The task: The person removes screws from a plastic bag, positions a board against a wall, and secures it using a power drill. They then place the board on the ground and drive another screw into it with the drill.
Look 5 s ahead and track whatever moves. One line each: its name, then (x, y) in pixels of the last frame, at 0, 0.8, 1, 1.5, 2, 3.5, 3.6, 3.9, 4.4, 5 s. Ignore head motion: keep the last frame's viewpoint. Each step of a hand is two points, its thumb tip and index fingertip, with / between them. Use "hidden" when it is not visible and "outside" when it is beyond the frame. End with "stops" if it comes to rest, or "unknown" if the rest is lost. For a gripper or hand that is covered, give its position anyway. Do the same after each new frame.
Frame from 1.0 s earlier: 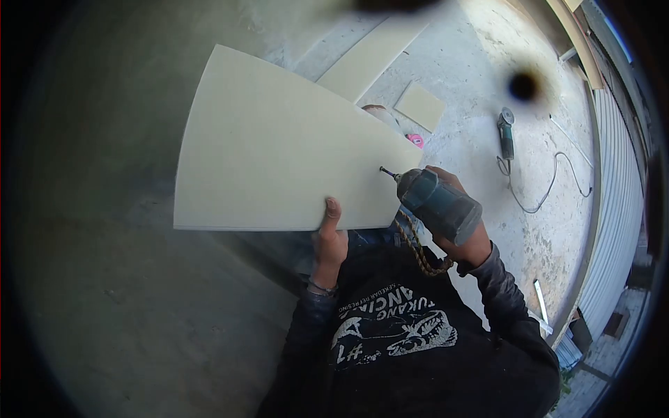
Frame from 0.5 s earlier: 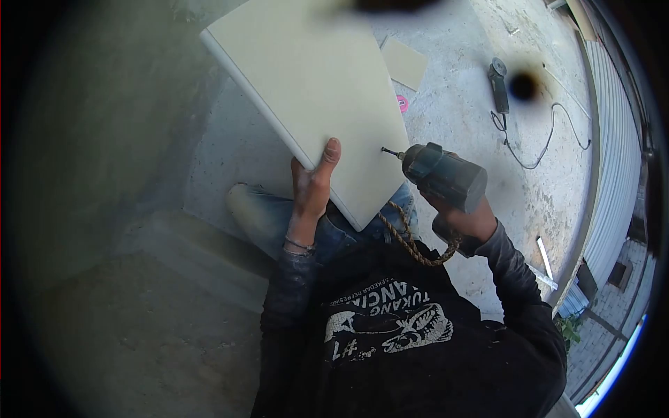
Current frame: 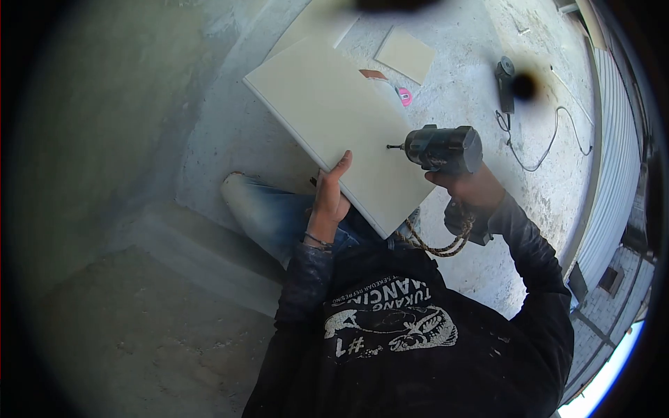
large cream rectangular board: (337, 131) (207, 192) (175, 250) (134, 365) (140, 385) (151, 391) (152, 391) stops
teal cordless drill with rope strap: (443, 150) (268, 149) (234, 210) (214, 315) (200, 324) (179, 316) (180, 316) (179, 317) (182, 315) (178, 319)
left hand: (349, 147)/(355, 136) (210, 207)/(217, 202) (190, 262)/(193, 255) (165, 390)/(163, 395) (158, 405)/(158, 413) stops
right hand: (432, 177)/(428, 149) (281, 176)/(276, 164) (250, 226)/(227, 213) (224, 327)/(208, 321) (215, 326)/(191, 329) (198, 340)/(197, 332) (200, 340)/(198, 331) (199, 342)/(196, 333) (204, 337)/(199, 333) (199, 342)/(199, 335)

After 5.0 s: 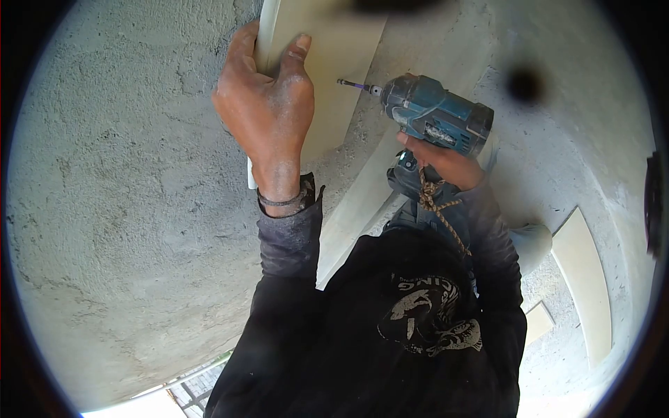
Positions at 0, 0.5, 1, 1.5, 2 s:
large cream rectangular board: (324, 42) (324, 44) (324, 43) (326, 42) (478, 126)
teal cordless drill with rope strap: (436, 115) (437, 117) (440, 107) (438, 117) (497, 238)
left hand: (298, 39)/(270, 20) (305, 38)/(270, 27) (296, 40)/(268, 23) (298, 36)/(272, 22) (448, 95)/(438, 79)
right hand: (402, 135)/(406, 131) (401, 139)/(401, 127) (407, 124)/(418, 139) (403, 137)/(410, 134) (478, 237)/(502, 206)

